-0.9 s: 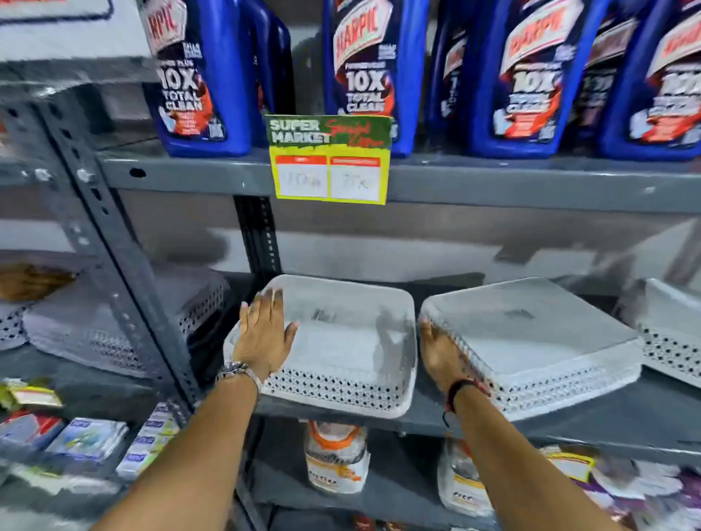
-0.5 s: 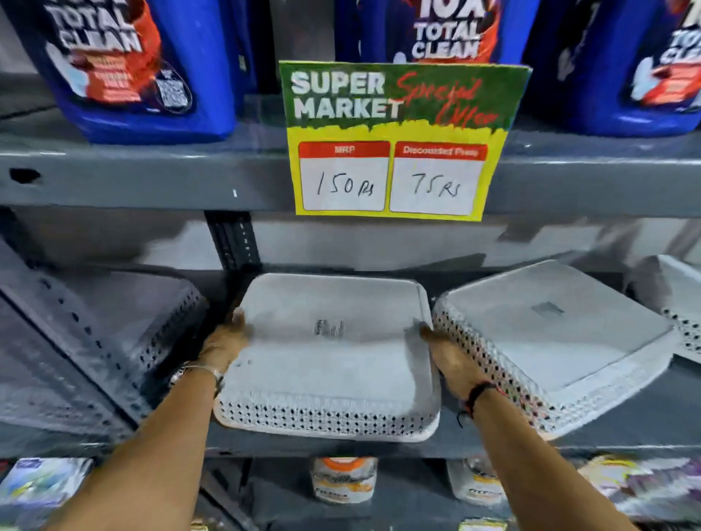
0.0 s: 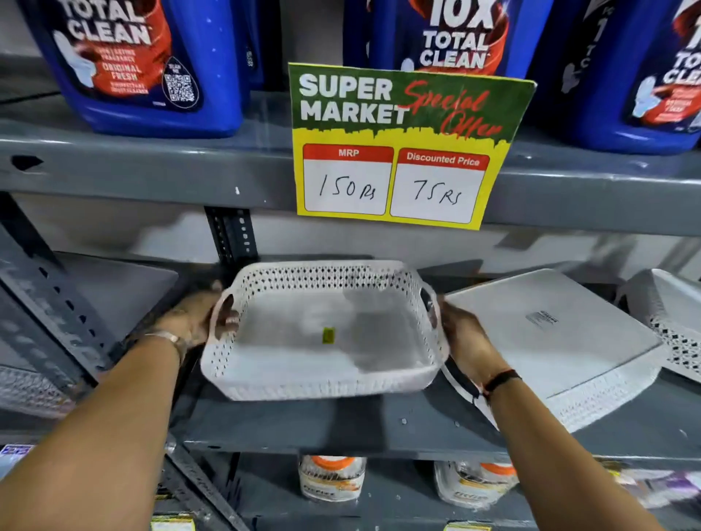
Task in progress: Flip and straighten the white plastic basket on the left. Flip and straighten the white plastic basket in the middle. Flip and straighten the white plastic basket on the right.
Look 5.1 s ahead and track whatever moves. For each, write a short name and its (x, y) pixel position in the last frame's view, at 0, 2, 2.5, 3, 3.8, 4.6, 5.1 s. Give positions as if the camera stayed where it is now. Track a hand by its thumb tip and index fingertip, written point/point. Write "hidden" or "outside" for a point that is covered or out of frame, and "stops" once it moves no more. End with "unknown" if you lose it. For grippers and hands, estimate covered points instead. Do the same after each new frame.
white perforated plastic basket: (325, 328) (361, 347) stops
white perforated plastic basket: (553, 345) (576, 340) (593, 345) (601, 366) outside stops
white perforated plastic basket: (670, 321) (670, 321) (670, 321) (670, 321) outside outside outside
left hand: (221, 301)/(236, 309) (471, 284)/(463, 308) (446, 326)/(432, 323) (454, 324)/(447, 329) (662, 290)/(640, 292) (680, 337)/(688, 348) (690, 325)/(687, 343)

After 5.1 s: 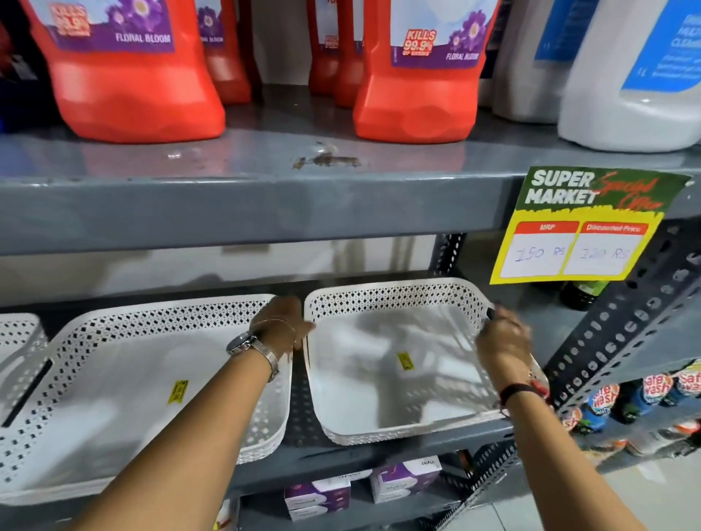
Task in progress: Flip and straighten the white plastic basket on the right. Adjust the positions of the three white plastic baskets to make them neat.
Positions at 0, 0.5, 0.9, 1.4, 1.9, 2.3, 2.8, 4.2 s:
white perforated plastic basket: (153, 392) (121, 390) (103, 392) (102, 388) (109, 389) (106, 385) (114, 374) (105, 399)
white perforated plastic basket: (407, 357) (425, 356) stops
left hand: (311, 321)/(299, 343) (91, 352)/(61, 338) (29, 368)/(12, 352) (33, 364)/(20, 371) (30, 372)/(41, 336) (20, 382)/(33, 332) (32, 361)/(48, 325) (26, 373)/(38, 337)
right hand: (492, 324)/(492, 306) (271, 342)/(298, 315) (289, 341)/(299, 312) (294, 350)/(289, 311) (284, 336)/(286, 316) (288, 342)/(289, 311) (294, 335)/(291, 301) (294, 349)/(293, 317)

